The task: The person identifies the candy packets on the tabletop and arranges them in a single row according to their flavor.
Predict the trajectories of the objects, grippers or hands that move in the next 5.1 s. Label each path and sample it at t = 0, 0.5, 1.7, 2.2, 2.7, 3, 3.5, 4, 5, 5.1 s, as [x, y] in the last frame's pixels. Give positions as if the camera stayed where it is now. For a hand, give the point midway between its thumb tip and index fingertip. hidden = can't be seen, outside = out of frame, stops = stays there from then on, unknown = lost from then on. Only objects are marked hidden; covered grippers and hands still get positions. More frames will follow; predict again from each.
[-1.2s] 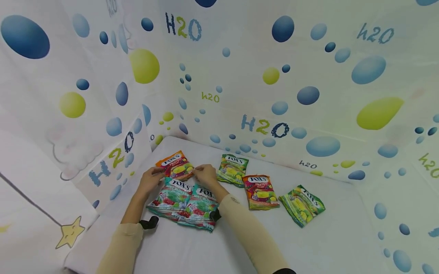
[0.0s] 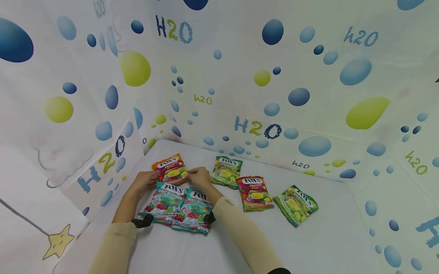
orange Fox's candy packet: [171, 170] [172, 170] [176, 164] [180, 161] [187, 161] [192, 163] [197, 164] [202, 167] [211, 175] [213, 177]
left hand: [154, 172] [154, 170] [159, 162] [162, 159] [168, 158] [173, 160] [179, 162] [184, 164] [193, 172] [194, 173]
right hand: [182, 174] [182, 174] [185, 170] [188, 168] [194, 168] [197, 171] [203, 172] [207, 176] [217, 186] [218, 188]

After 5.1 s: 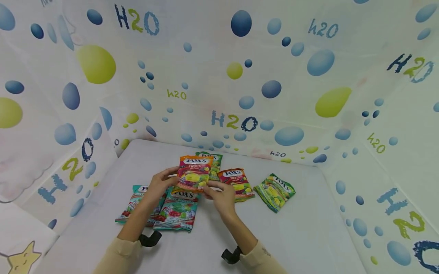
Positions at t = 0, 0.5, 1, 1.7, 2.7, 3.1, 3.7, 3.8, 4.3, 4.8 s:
orange Fox's candy packet: [193, 174] [200, 179] [204, 185] [208, 194] [209, 206] [209, 209] [209, 209] stops
left hand: [174, 172] [179, 178] [183, 182] [188, 190] [192, 203] [193, 205] [193, 209] [193, 209] [194, 205] [195, 193]
right hand: [199, 184] [205, 190] [209, 196] [214, 204] [215, 217] [214, 222] [215, 224] [215, 225] [217, 223] [230, 208]

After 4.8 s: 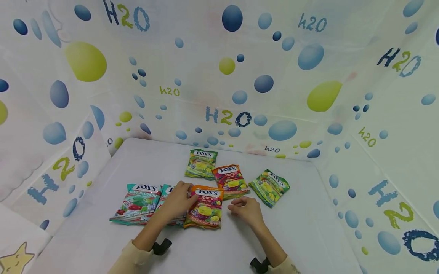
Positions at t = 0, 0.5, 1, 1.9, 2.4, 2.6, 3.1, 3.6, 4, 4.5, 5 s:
orange Fox's candy packet: [230, 181] [230, 181] [230, 181] [230, 182] [230, 182] [230, 181] [232, 179] [234, 175] [236, 175] [238, 180] [238, 186]
left hand: [191, 191] [203, 183] [210, 180] [214, 180] [215, 180] [215, 180] [218, 178] [222, 176] [223, 175] [224, 178] [224, 183]
right hand: [226, 205] [237, 190] [237, 182] [237, 179] [237, 179] [237, 179] [238, 175] [241, 171] [243, 173] [245, 179] [245, 185]

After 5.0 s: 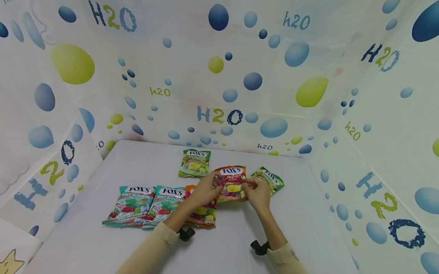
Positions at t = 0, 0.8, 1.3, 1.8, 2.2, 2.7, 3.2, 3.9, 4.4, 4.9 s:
orange Fox's candy packet: [231, 184] [232, 194] [231, 200] [231, 204] [230, 206] stops
left hand: [218, 182] [218, 191] [218, 196] [218, 199] [218, 200] [217, 202] [217, 202] [218, 202] [224, 193] [234, 190]
right hand: [239, 183] [240, 193] [239, 199] [238, 203] [238, 205] [238, 206] [239, 208] [242, 205] [256, 197] [264, 195]

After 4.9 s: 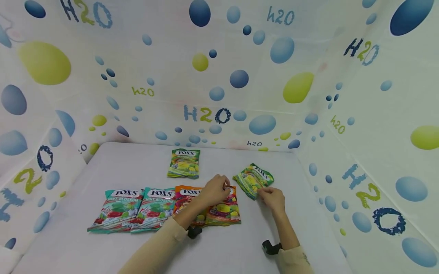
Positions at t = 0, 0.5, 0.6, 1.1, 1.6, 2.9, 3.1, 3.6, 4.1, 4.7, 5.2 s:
left hand: [224, 188] [229, 181] [230, 180] [233, 179] [232, 180] [235, 176] [236, 176] [238, 173] [237, 176] [238, 182] [239, 188]
right hand: [254, 192] [259, 190] [259, 190] [260, 189] [260, 189] [258, 184] [259, 183] [261, 179] [261, 178] [262, 180] [263, 182]

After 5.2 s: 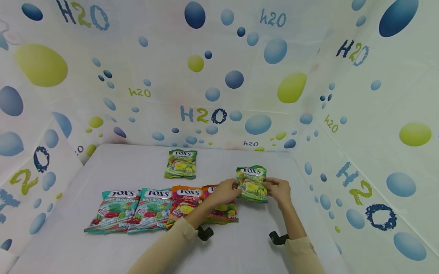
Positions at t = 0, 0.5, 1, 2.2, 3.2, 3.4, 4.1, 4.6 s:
green Fox's candy packet: [252, 184] [251, 188] [252, 193] [251, 203] stops
left hand: [235, 187] [235, 193] [236, 200] [235, 208] [231, 206] [227, 202] [213, 185] [198, 174]
right hand: [259, 182] [258, 185] [259, 190] [258, 199] [259, 200] [259, 195] [246, 180] [226, 172]

